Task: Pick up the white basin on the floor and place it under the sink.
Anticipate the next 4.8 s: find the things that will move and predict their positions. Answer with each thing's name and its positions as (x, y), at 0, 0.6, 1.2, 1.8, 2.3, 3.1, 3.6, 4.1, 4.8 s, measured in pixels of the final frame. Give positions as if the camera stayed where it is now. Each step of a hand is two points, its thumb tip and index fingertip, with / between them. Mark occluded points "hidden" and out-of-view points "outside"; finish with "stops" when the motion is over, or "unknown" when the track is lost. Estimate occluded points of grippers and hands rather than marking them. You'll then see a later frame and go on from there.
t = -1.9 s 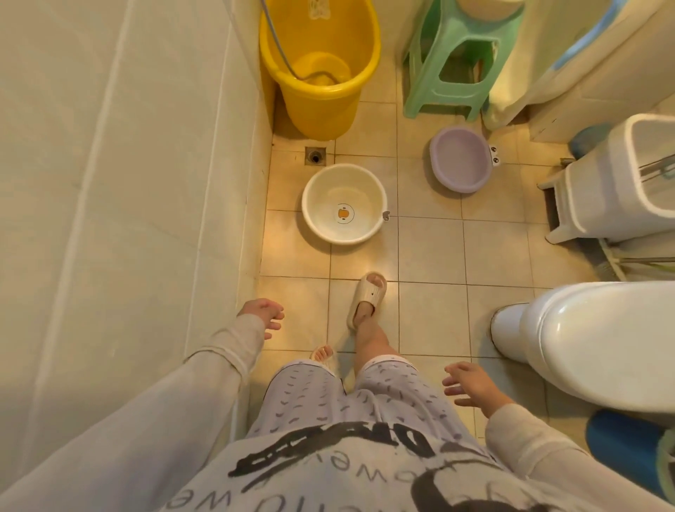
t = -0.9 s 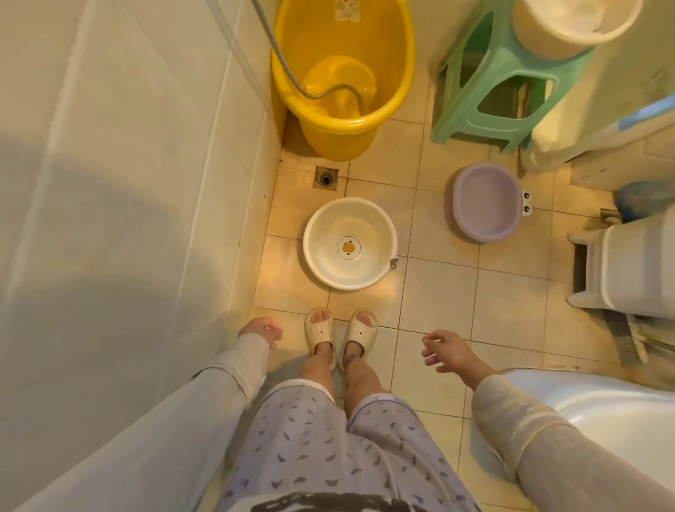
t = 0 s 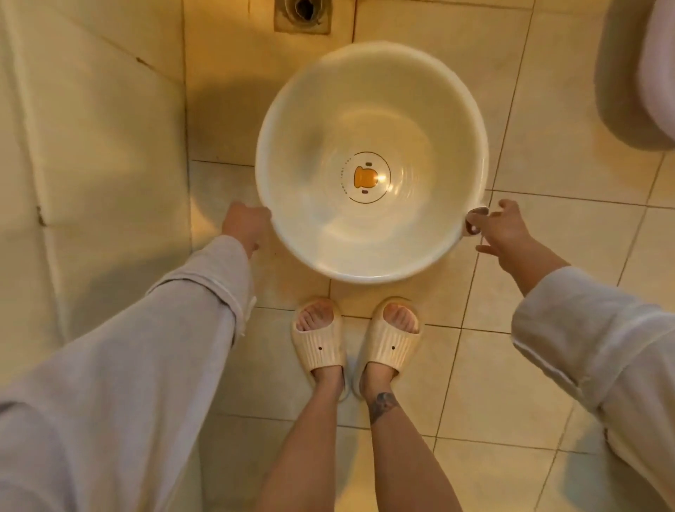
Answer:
white round basin with duck print: (371, 165) (370, 305) hidden hidden hidden hidden outside outside outside
left hand: (268, 214)/(248, 208) (167, 385)/(184, 331) unknown
right hand: (468, 217)/(496, 200) (563, 357)/(552, 319) unknown

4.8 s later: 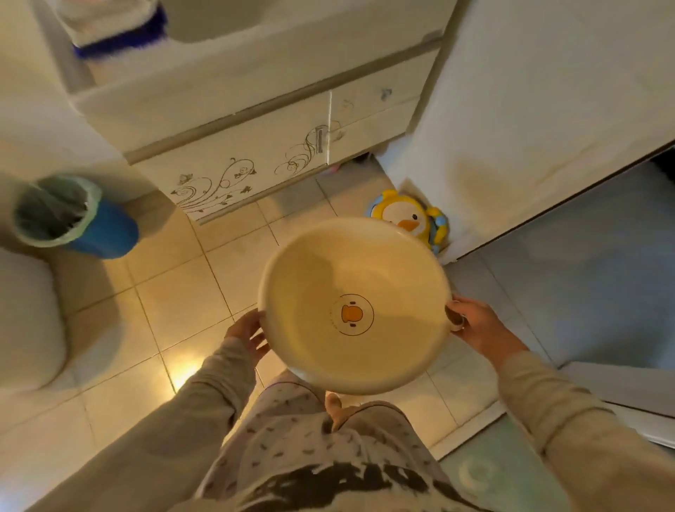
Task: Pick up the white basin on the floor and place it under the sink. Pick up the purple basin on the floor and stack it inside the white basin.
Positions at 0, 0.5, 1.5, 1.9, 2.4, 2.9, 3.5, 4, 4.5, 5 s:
white round basin with duck print: (354, 306) (341, 266) (317, 257) (294, 212) (288, 203) (290, 212) stops
left hand: (268, 316)/(268, 315) (262, 273)/(261, 272) (281, 280)/(280, 275) (268, 241)/(268, 237) (263, 229)/(262, 230) (307, 315)/(312, 315) (230, 380)/(235, 375) (327, 404)/(324, 397) (389, 442)/(386, 434) outside
right hand: (447, 304)/(437, 297) (415, 251)/(412, 247) (355, 230)/(357, 230) (333, 201)/(331, 198) (327, 194)/(330, 186) (372, 276)/(371, 280) (408, 259)/(405, 264) (348, 224)/(349, 228) (244, 283)/(244, 291) (189, 330)/(192, 334)

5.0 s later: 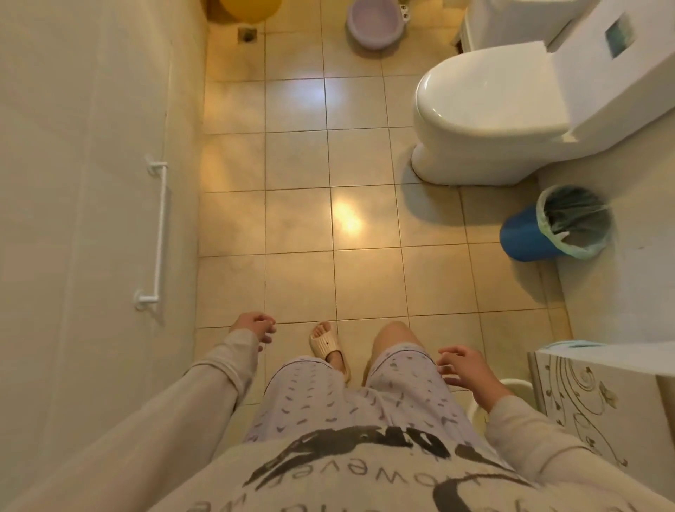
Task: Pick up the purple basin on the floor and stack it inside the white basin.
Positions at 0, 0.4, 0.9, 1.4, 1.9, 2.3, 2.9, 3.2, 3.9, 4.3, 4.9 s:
purple basin with cartoon eyes: (376, 22) (376, 22) (376, 22) (376, 22) (376, 22) (376, 22) (376, 22) (376, 22) (376, 22) (376, 26) outside
left hand: (268, 325)/(275, 324) (267, 251)/(275, 250) (254, 202)/(260, 199) (240, 42)/(242, 41) outside outside outside outside outside (363, 5)/(361, 5) outside
right hand: (446, 361)/(439, 355) (432, 265)/(426, 268) (398, 113)/(391, 118) (383, 77)/(380, 82) (375, 9)/(372, 15) outside outside outside (382, 30)/(387, 40) (378, 47)/(383, 57) outside

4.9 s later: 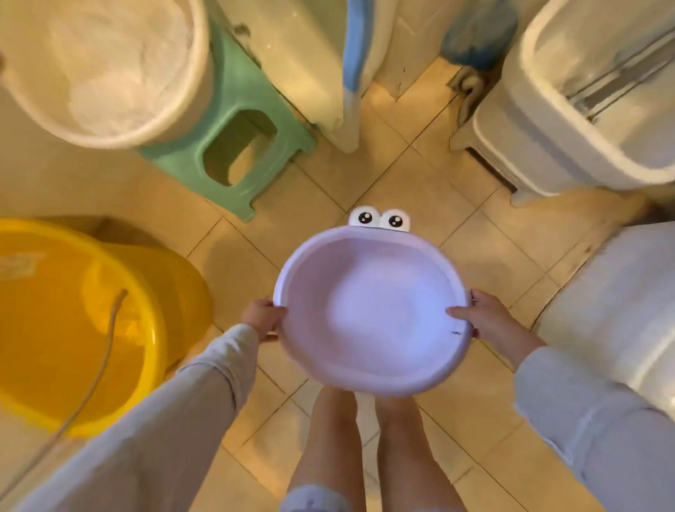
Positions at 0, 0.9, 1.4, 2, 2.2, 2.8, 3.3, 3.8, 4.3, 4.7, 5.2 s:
purple basin with cartoon eyes: (371, 309) (441, 461) outside outside outside outside outside outside outside outside outside
left hand: (286, 313)/(287, 308) (313, 354)/(310, 357) outside outside outside outside outside outside outside outside outside
right hand: (445, 312)/(450, 302) outside outside outside outside outside outside outside outside outside outside

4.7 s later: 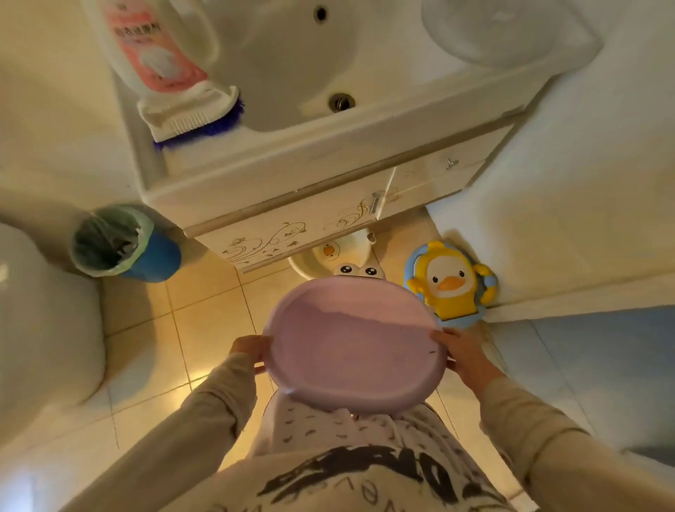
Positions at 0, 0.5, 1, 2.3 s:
purple basin with cartoon eyes: (354, 344) (398, 325) (388, 337) (330, 242)
left hand: (277, 344)/(275, 345) (337, 360)/(336, 360) (336, 349)/(336, 350) (308, 268)/(298, 261)
right hand: (427, 332)/(426, 329) (450, 294)/(449, 288) (439, 323)/(438, 323) (364, 228)/(366, 224)

